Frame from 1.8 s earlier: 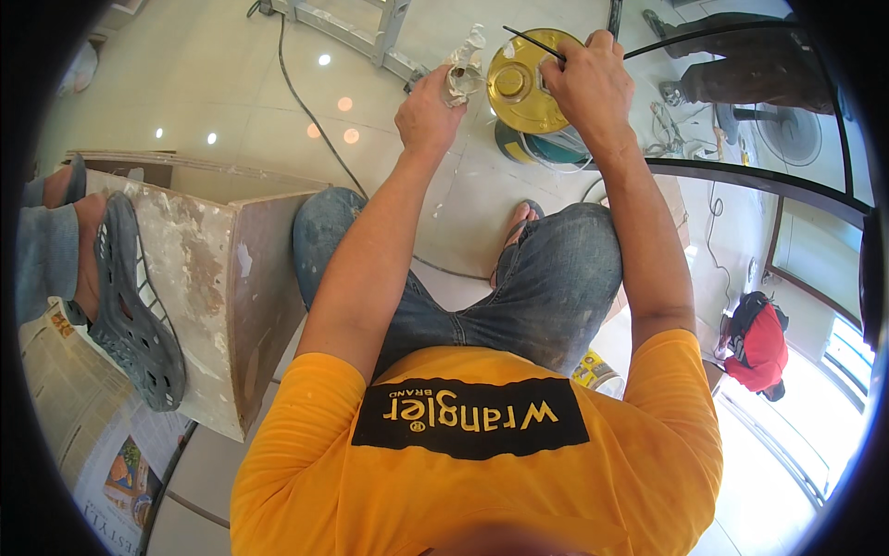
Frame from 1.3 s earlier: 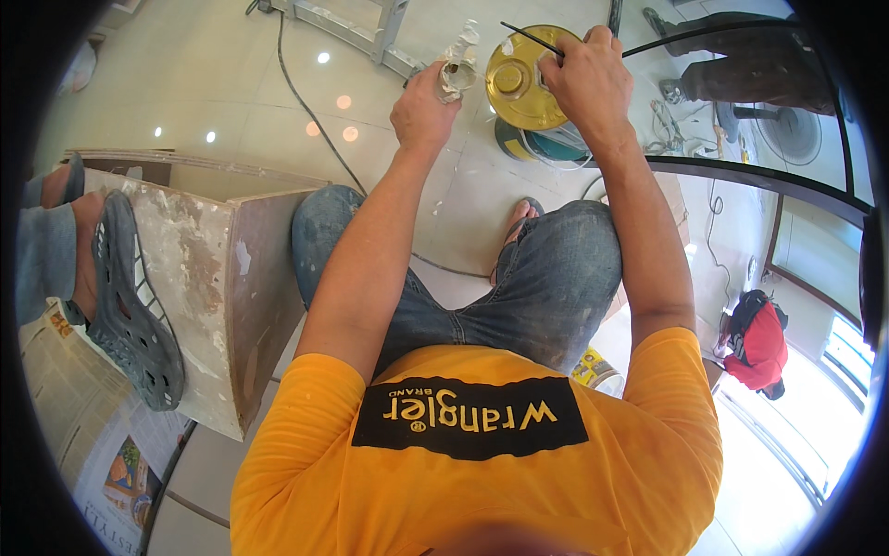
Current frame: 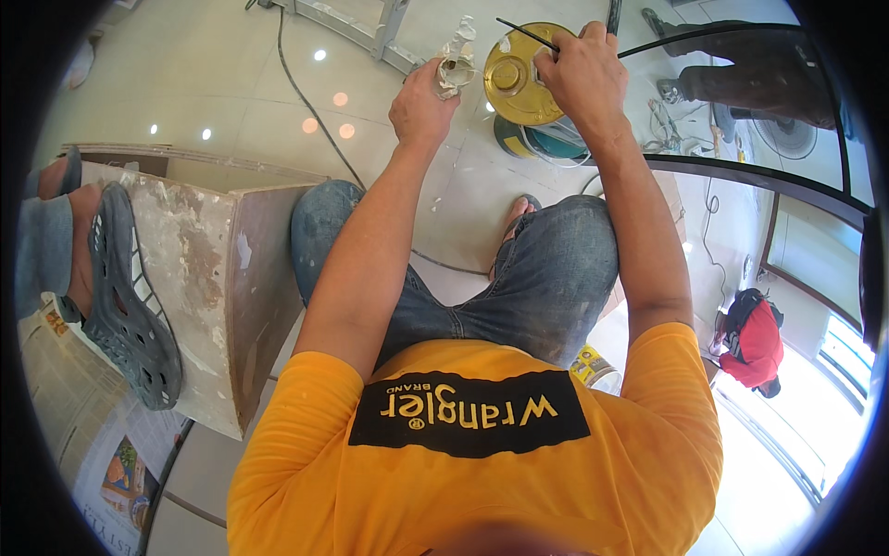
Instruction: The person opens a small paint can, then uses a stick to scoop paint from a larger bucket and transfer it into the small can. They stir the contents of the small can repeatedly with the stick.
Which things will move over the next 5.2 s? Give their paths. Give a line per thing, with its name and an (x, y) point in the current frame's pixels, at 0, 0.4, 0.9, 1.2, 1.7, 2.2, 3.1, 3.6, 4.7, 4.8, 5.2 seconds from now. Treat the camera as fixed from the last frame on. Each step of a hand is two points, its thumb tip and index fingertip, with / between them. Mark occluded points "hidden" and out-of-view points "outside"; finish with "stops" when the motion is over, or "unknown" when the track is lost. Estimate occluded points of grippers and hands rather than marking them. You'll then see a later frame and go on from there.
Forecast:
small paint-covered can: (453, 75) (454, 73) (455, 74) (456, 74) (456, 75) (470, 72) (473, 66) (449, 76) (455, 62) (453, 58) (443, 49)
gold-topped metal tin: (525, 76) (524, 76) (524, 76) (525, 76) (524, 77) (535, 78) (599, 100) (588, 42) (600, 58) stops
thin black paintbrush: (529, 35) (528, 34) (529, 33) (529, 33) (530, 34) (551, 34) (667, 87) (645, 35) outside outside outside
flat paint-coated stirring stick: (461, 39) (460, 37) (462, 37) (462, 37) (463, 37) (480, 35) (481, 26) (448, 33) (460, 18) (460, 14) (449, 18)

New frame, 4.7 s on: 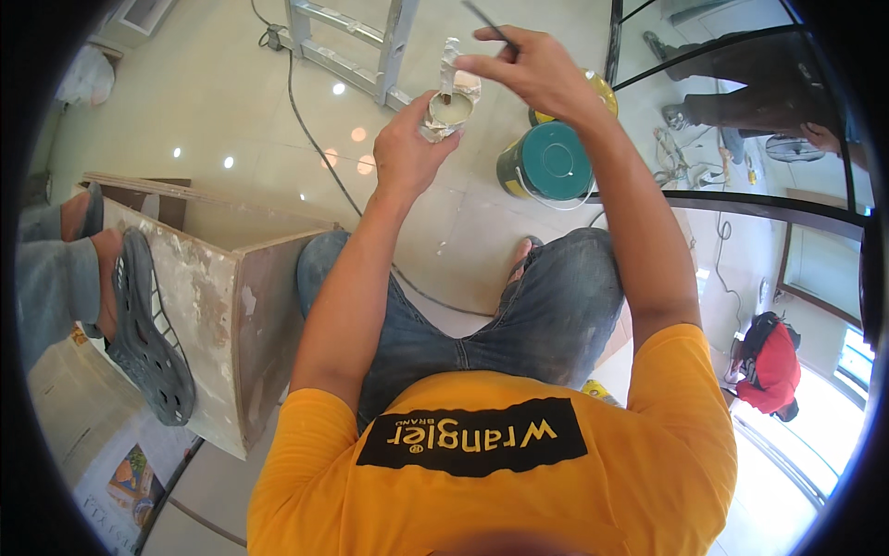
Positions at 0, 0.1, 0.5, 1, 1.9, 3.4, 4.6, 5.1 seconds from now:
small paint-covered can: (447, 113) (444, 109) (433, 100) (434, 96) (429, 94) stops
thin black paintbrush: (493, 28) (460, 28) (446, 38) (446, 30) (454, 31) (435, 40) stops
flat paint-coated stirring stick: (449, 67) (443, 66) (429, 74) (430, 63) (436, 77) (432, 69) (435, 69) (426, 77)
left hand: (458, 134)/(436, 96) (455, 131)/(431, 93) (447, 123)/(424, 86) (446, 121)/(421, 84) (438, 119)/(413, 83) stops
right hand: (477, 62)/(494, 54) (434, 63)/(456, 54) (426, 75)/(450, 69) (429, 71)/(451, 59) (437, 62)/(456, 64) (425, 58)/(441, 59) (424, 58)/(444, 59) (417, 59)/(438, 62)

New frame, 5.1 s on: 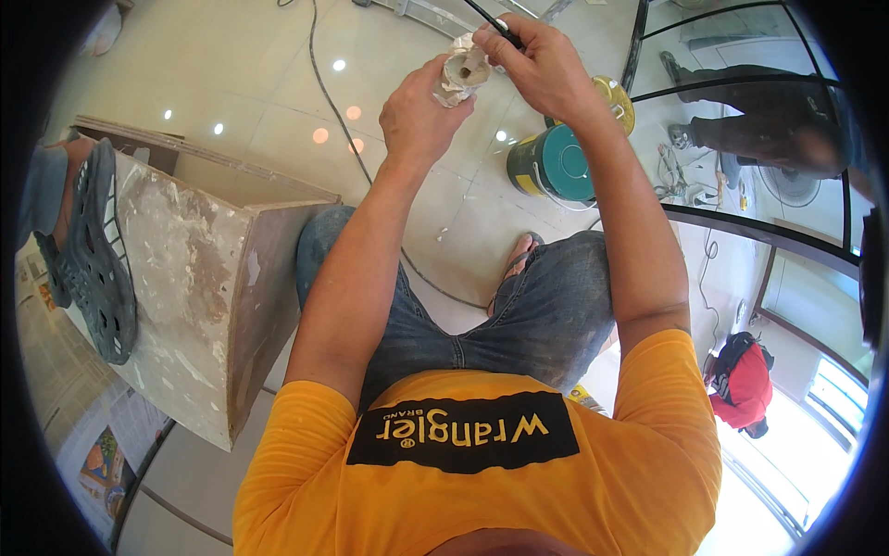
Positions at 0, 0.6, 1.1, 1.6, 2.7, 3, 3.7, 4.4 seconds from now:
right hand: (475, 36)/(488, 44) (493, 31)/(504, 42) (476, 38)/(486, 46) (482, 29)/(488, 38) (483, 27)/(491, 35) (482, 28)/(487, 36) (476, 29)/(477, 38) (472, 24)/(479, 34)

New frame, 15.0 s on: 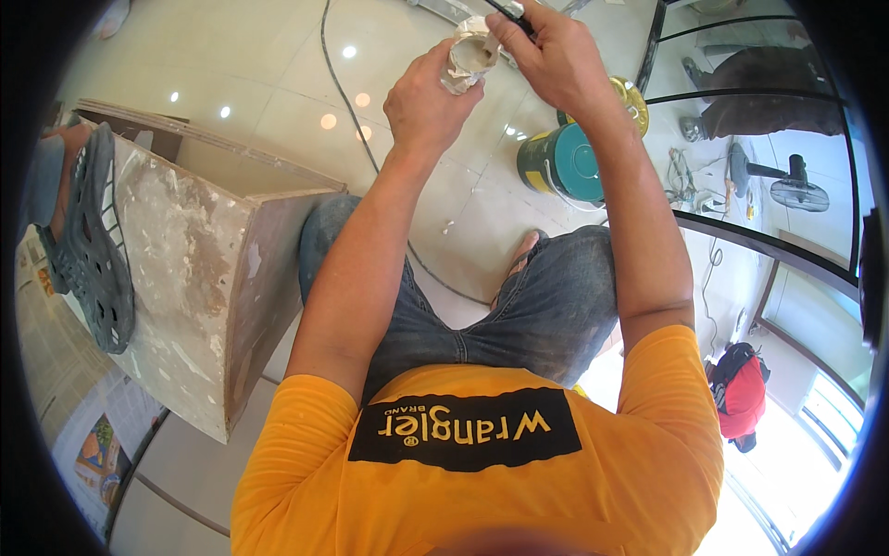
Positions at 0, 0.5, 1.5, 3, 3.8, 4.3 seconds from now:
thin black paintbrush: (511, 17) (516, 13) (512, 15) (568, 14) (515, 20) (525, 18)
right hand: (491, 21)/(508, 32) (487, 13)/(497, 27) (486, 15)/(496, 29) (520, 2)/(524, 28) (487, 20)/(495, 31) (495, 23)/(504, 34)

